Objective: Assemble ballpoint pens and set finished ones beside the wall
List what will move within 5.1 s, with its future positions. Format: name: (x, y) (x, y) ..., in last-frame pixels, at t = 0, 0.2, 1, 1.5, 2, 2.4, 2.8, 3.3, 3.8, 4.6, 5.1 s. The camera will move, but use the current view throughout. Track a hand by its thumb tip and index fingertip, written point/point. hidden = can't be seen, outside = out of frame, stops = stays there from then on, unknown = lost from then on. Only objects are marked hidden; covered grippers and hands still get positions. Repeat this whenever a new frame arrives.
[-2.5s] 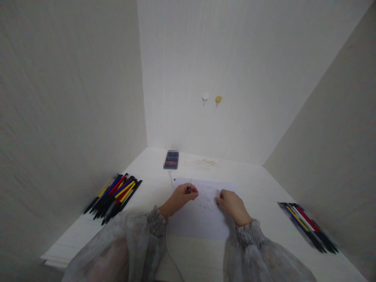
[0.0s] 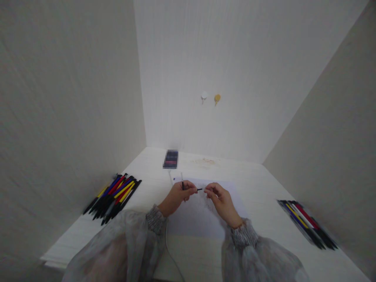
white ballpoint pen barrel: (231, 208) (231, 208) (231, 208) (227, 202) (223, 198) (221, 195) (216, 194) (208, 195) (211, 185) (212, 186) (207, 189)
pen tip section with ink refill: (183, 183) (183, 184) (185, 185) (185, 186) (182, 184) (181, 183) (184, 185) (184, 185) (186, 179) (187, 184) (190, 186)
left hand: (196, 189)/(195, 190) (197, 189)/(195, 190) (199, 192)/(196, 193) (199, 194)/(199, 194) (196, 190)/(196, 189) (195, 188)/(195, 188) (197, 191)/(196, 192) (197, 190)/(193, 190) (189, 182)/(188, 182) (189, 185)/(190, 184) (190, 188)/(193, 188)

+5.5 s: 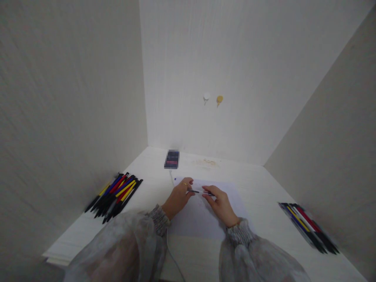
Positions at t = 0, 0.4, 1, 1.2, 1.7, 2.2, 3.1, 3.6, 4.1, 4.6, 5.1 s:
white ballpoint pen barrel: (206, 193) (206, 194) (205, 192) (204, 192) (204, 192) (204, 193) (205, 184) (204, 186) (238, 194) stops
left hand: (192, 193)/(194, 182) (192, 193)/(194, 184) (190, 191)/(192, 181) (190, 191)/(192, 182) (190, 192)/(192, 182) (191, 192)/(193, 183) (192, 183)/(191, 179) (194, 186)/(194, 186) (190, 187)/(191, 186) (190, 189)/(191, 190) (190, 190)/(191, 191)
right hand: (205, 195)/(201, 188) (204, 195)/(205, 187) (210, 190)/(208, 185) (208, 193)/(208, 183) (206, 195)/(207, 182) (207, 192)/(205, 186) (220, 184)/(219, 183) (218, 183)/(217, 183) (252, 179)/(247, 185) stops

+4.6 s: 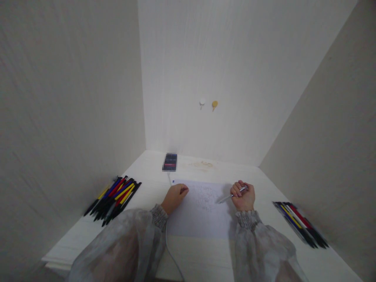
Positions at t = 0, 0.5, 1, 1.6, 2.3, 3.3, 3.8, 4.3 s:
white ballpoint pen barrel: (233, 195) (234, 194) (225, 182) (209, 195) (207, 197) (229, 186) (226, 193) hidden
right hand: (245, 182)/(243, 185) (246, 181)/(243, 185) (239, 177)/(228, 178) (202, 195)/(202, 195) (201, 199)/(201, 202) (248, 179)/(234, 184) (222, 184)/(222, 187) unknown

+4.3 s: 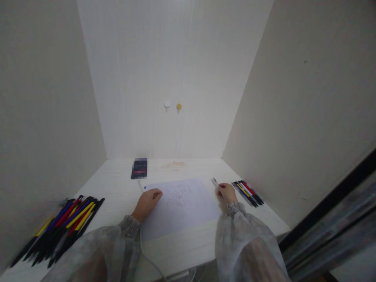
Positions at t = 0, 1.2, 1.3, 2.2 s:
left hand: (162, 193)/(163, 196) (162, 194)/(164, 196) (161, 193)/(163, 194) (101, 207)/(100, 208)

